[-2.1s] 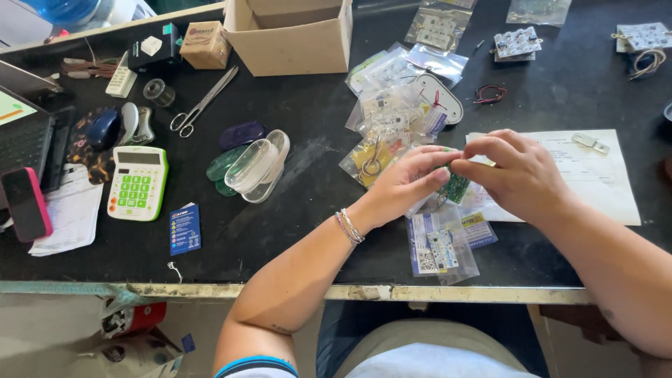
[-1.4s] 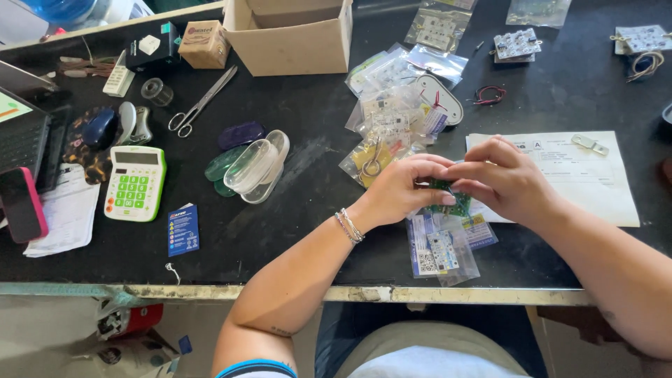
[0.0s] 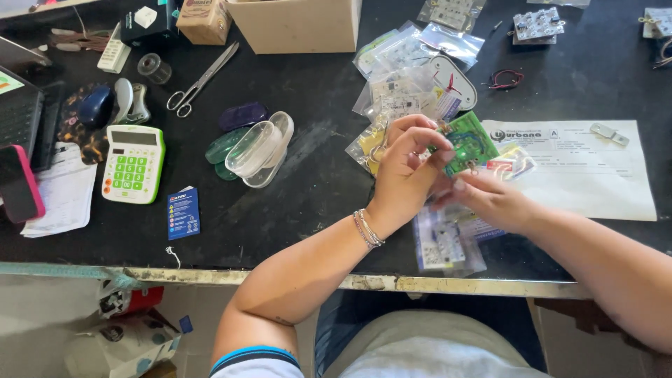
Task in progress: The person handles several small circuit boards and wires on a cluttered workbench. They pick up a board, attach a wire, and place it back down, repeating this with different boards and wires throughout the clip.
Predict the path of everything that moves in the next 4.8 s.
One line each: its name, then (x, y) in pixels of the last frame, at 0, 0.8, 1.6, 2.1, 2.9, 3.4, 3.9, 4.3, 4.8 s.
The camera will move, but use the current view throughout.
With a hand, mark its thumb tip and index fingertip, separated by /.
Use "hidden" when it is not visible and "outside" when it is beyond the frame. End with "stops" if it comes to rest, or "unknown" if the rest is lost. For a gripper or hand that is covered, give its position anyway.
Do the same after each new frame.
green circuit board with blue wires and white reverse side: (466, 143) (470, 144) (454, 141) (459, 142) (463, 148) (456, 159) (457, 155) (463, 145) (459, 147)
left hand: (450, 151)/(449, 145) (453, 154)/(463, 136) (447, 149)/(448, 127) (451, 152)/(455, 130) (458, 159)/(465, 129) (462, 168)/(467, 131) (428, 165)/(468, 131) (445, 143)/(453, 137) (453, 158)/(452, 148)
right hand: (452, 182)/(431, 187) (482, 162)/(478, 180) (472, 163)/(497, 136) (477, 156)/(482, 148) (478, 162)/(476, 159) (474, 170)/(475, 165) (481, 151)/(481, 152) (484, 148)/(489, 146) (472, 158)/(475, 157)

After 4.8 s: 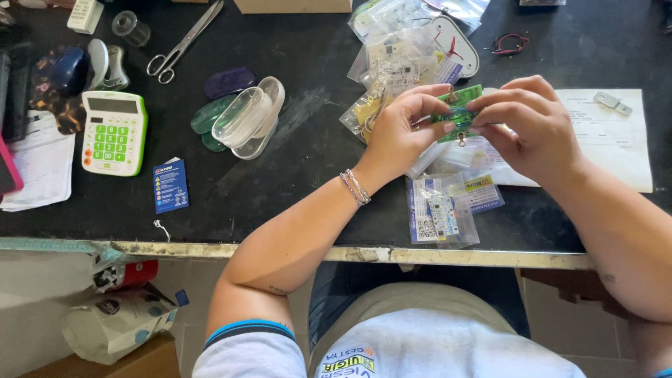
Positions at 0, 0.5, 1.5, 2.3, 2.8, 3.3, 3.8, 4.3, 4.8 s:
green circuit board with blue wires and white reverse side: (459, 113) (469, 121) (471, 127) (469, 119) stops
left hand: (452, 126)/(450, 115) (456, 132)/(460, 128) (465, 137)/(466, 132) (454, 126)/(462, 126) (459, 126)/(463, 124) (458, 128)/(460, 126) (455, 125)/(460, 125) (453, 123)/(459, 122) (457, 124)/(462, 120)
right hand: (472, 126)/(475, 124) (474, 121)/(502, 94) (478, 117)/(484, 114) (476, 122)/(474, 117) (477, 127)/(489, 95) (474, 130)/(479, 111) (476, 132)/(501, 89) (476, 126)/(481, 107) (476, 129)/(484, 116)

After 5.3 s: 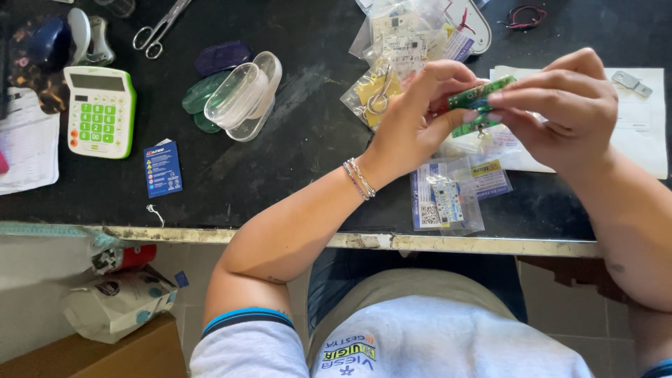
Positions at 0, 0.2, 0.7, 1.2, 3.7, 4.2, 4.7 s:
green circuit board with blue wires and white reverse side: (481, 105) (477, 104) (476, 103) (471, 111) hidden outside outside
left hand: (473, 115)/(469, 82) (472, 113)/(462, 91) (479, 119)/(467, 93) (471, 109)/(433, 111) (459, 109)/(471, 105) (464, 119)/(473, 107) (458, 109)/(473, 90)
right hand: (488, 112)/(493, 100) (483, 110)/(490, 96) (487, 102)/(484, 96) (471, 117)/(469, 106) unknown

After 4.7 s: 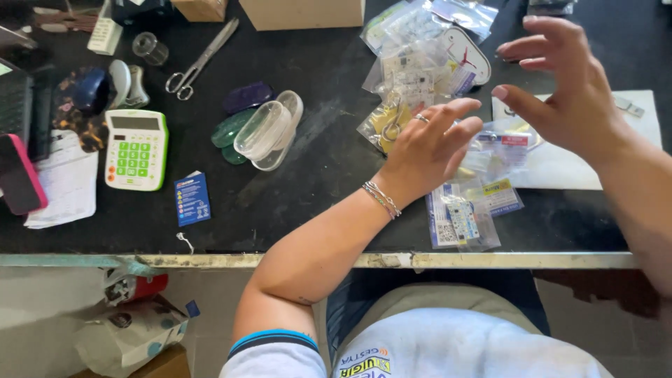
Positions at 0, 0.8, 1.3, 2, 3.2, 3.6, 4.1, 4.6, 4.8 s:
left hand: (462, 140)/(476, 124) (514, 199)/(536, 147) (507, 220)/(540, 179) (543, 298)/(587, 301) (495, 149)/(530, 144) (488, 165)/(515, 160) (496, 170)/(536, 178) (491, 160)/(522, 148) (497, 154)/(493, 104)
right hand: (496, 93)/(527, 27) outside/(551, 74) (626, 115)/(518, 96) (507, 177)/(456, 197) (500, 157)/(483, 138) (525, 102)/(525, 85) unknown

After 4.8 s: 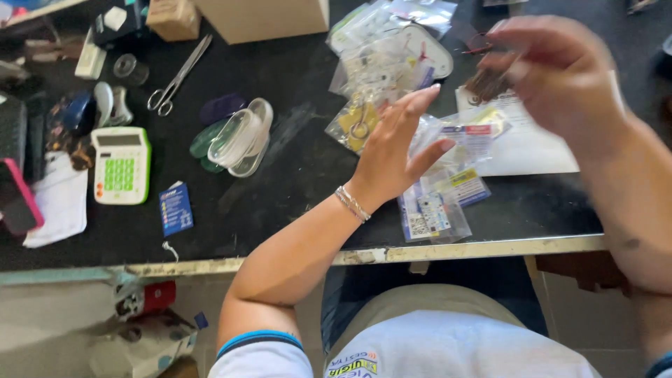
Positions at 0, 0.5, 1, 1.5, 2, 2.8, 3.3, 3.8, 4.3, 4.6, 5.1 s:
small brown circuit board with black and white wires: (487, 82) (425, 162) (416, 155) (442, 179) (422, 188) (421, 185) (422, 172) (409, 182) (417, 169) (419, 173) (423, 181)
left hand: (450, 144)/(439, 95) (439, 134)/(442, 132) (426, 122)/(426, 128) (440, 165)/(452, 163) (442, 174)/(436, 190) (442, 149)/(454, 157) (422, 119)/(435, 114) (432, 128)/(425, 149) (430, 127)/(436, 111) (434, 162)/(447, 125) (441, 146)/(452, 135)
right hand: (519, 69)/(512, 41) (457, 124)/(445, 103) (438, 164)/(426, 106) (464, 116)/(464, 131) (469, 103)/(482, 117) (466, 103)/(475, 101) (439, 143)/(437, 145) (475, 97)/(469, 105) (435, 139)/(459, 147) (439, 143)/(455, 146) (451, 142)/(440, 120)

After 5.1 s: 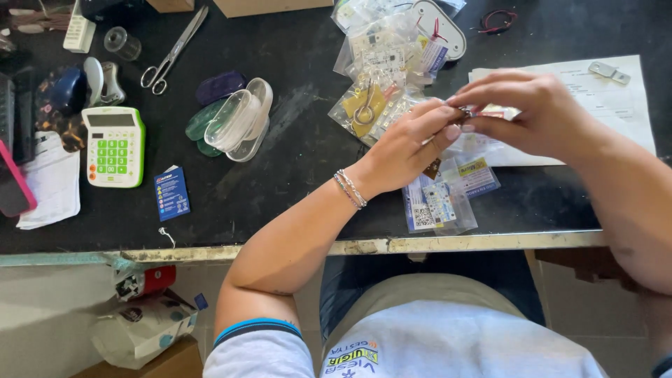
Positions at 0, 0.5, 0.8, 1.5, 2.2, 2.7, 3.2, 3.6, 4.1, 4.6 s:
small brown circuit board with black and white wires: (432, 167) (431, 148) (431, 137) (434, 134) (452, 131) (441, 101) (447, 96) (440, 104) (441, 107) (437, 119)
left hand: (454, 129)/(465, 119) (439, 110)/(443, 89) (441, 108)/(449, 86) (439, 105)/(436, 76) (452, 131)/(449, 108) (445, 108)/(435, 86) (442, 107)/(441, 76) (427, 99)/(432, 95) (425, 104)/(423, 96) (439, 109)/(446, 90)
right hand: (464, 125)/(453, 101) (475, 91)/(469, 88) (481, 83)/(477, 82) (493, 78)/(490, 83) (497, 72)/(508, 82) (487, 86)/(485, 93) (477, 94)/(474, 97) (458, 112)/(448, 124) (446, 126)/(433, 142) (452, 137)/(468, 138)

